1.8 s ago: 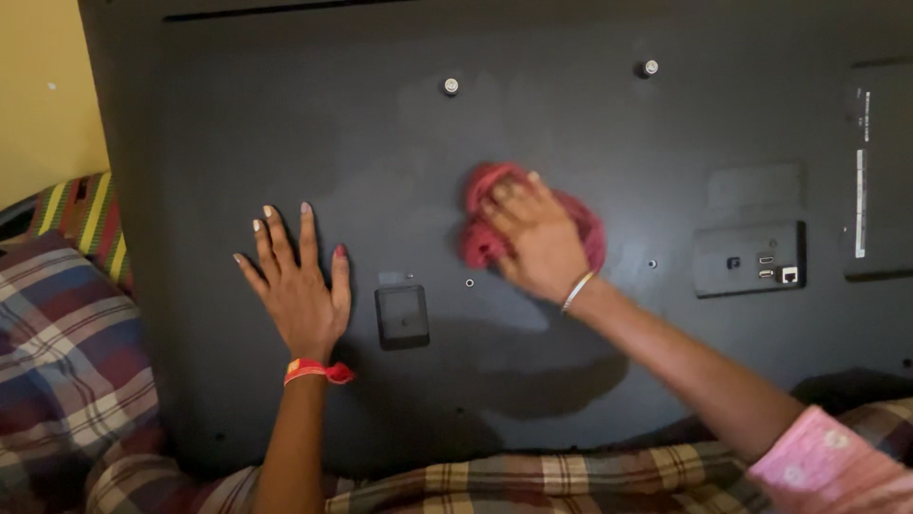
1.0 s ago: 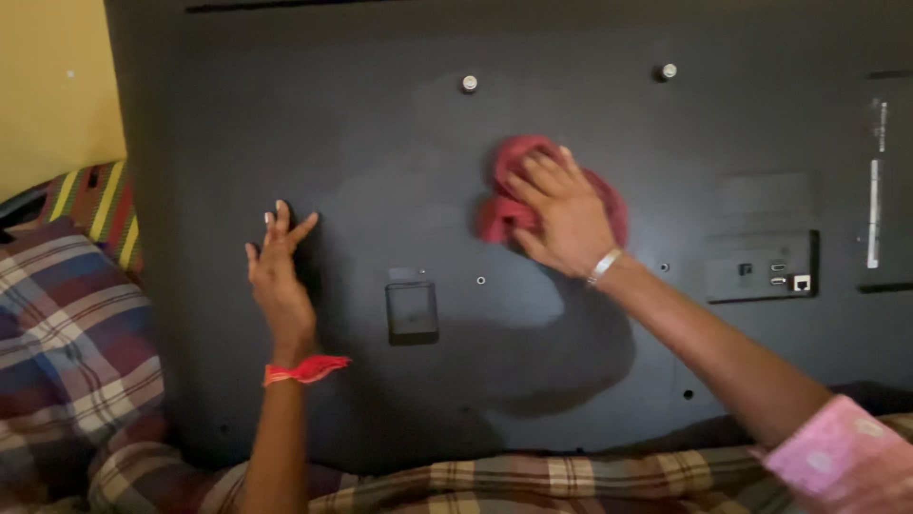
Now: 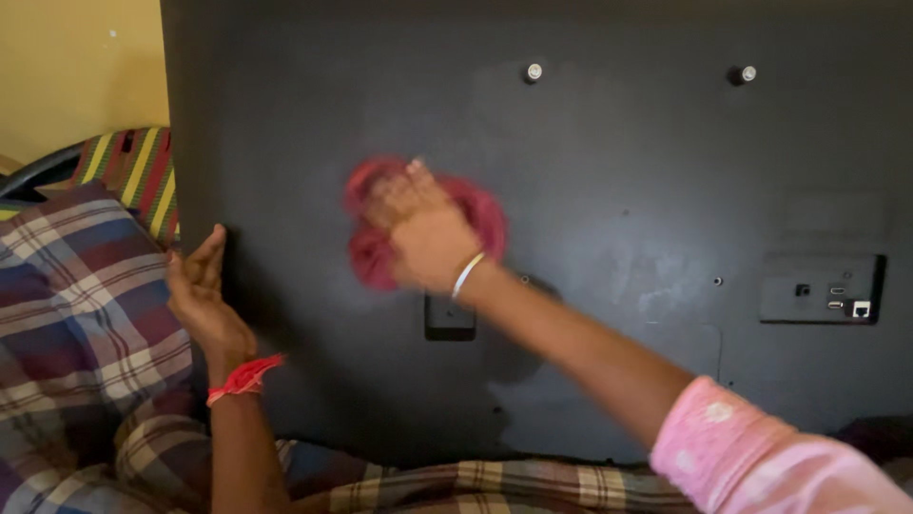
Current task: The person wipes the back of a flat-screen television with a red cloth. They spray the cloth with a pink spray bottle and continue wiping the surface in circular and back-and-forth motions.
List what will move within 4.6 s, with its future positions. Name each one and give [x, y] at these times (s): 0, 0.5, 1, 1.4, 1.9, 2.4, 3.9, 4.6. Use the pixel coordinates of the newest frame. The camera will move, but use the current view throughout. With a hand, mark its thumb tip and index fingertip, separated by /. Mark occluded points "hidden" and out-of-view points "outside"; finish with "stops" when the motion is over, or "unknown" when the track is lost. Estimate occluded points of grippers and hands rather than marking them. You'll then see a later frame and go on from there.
red cloth: [419, 221] [436, 246] [350, 323] [429, 263] [711, 212] [733, 137] [680, 284] [779, 58]
left hand: [166, 259]/[218, 238] [211, 254]/[227, 226] [224, 252]/[232, 223] [255, 246]/[240, 225] [539, 147]/[514, 94] [547, 87]/[491, 21] [538, 90]/[498, 32] [532, 90]/[492, 35]
right hand: [399, 254]/[375, 205] [414, 290]/[397, 232] [327, 358]/[307, 317] [416, 299]/[389, 257] [677, 235]/[685, 179] [696, 156]/[704, 104] [661, 321]/[640, 270] [739, 67]/[771, 12]

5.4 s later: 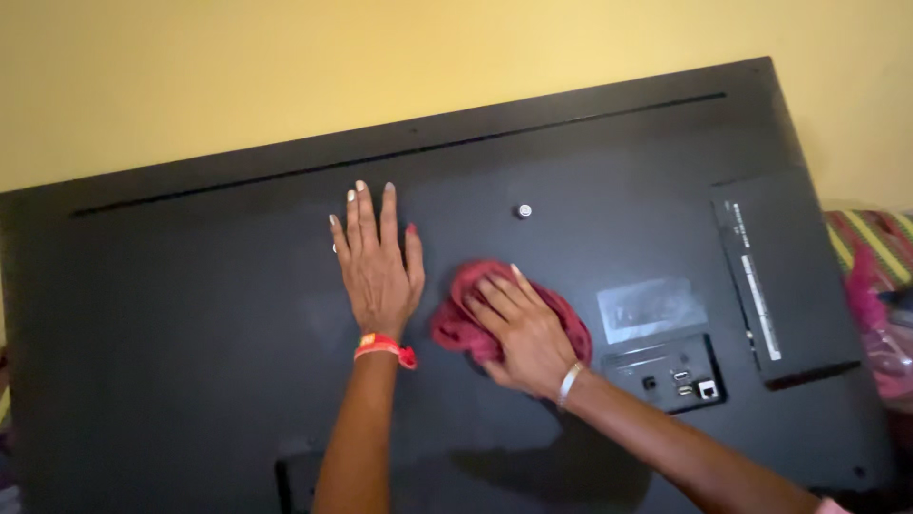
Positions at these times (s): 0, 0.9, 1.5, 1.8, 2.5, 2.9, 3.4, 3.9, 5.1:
red cloth: [505, 317] [546, 291] [504, 167] [588, 159] [493, 259] [484, 185] [533, 290] [582, 152] [587, 155]
left hand: [410, 226]/[384, 183] [397, 226]/[367, 196] stops
right hand: [482, 354]/[470, 298] [525, 320]/[516, 271] [481, 225]/[475, 134] [547, 192]/[554, 131] [454, 286]/[470, 224] [438, 184]/[495, 138] [516, 324]/[503, 277] [549, 153]/[565, 112] [555, 133]/[562, 141]

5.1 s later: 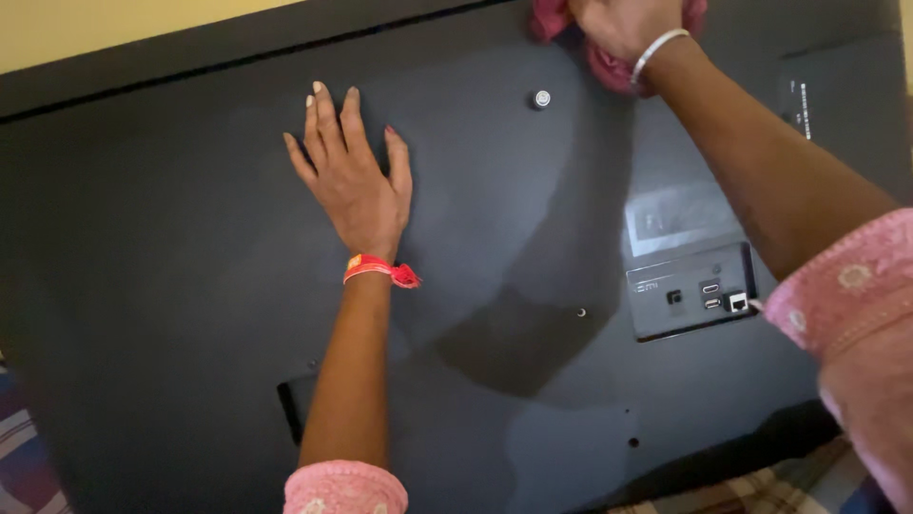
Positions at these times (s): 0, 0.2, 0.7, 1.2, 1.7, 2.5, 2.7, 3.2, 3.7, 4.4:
red cloth: [613, 31] [609, 41] [607, 110] [605, 77] [589, 21] [595, 114] [625, 175] [687, 16] [653, 33] [629, 182]
left hand: [388, 129]/[351, 90] [388, 131]/[351, 94] [471, 106]/[440, 52] [509, 85]/[480, 30] [508, 89]/[466, 39] [512, 116]/[476, 48] [509, 167]/[477, 104] [510, 179]/[477, 121] [509, 178]/[478, 121] [505, 186]/[476, 133]
right hand: [575, 2]/[583, 14] [574, 36]/[578, 2] [572, 135]/[577, 94] [568, 102]/[577, 51] [556, 45]/outside [553, 147]/[561, 86] [591, 217]/[591, 160] [636, 33]/outside [617, 45]/outside [605, 218]/[598, 166]

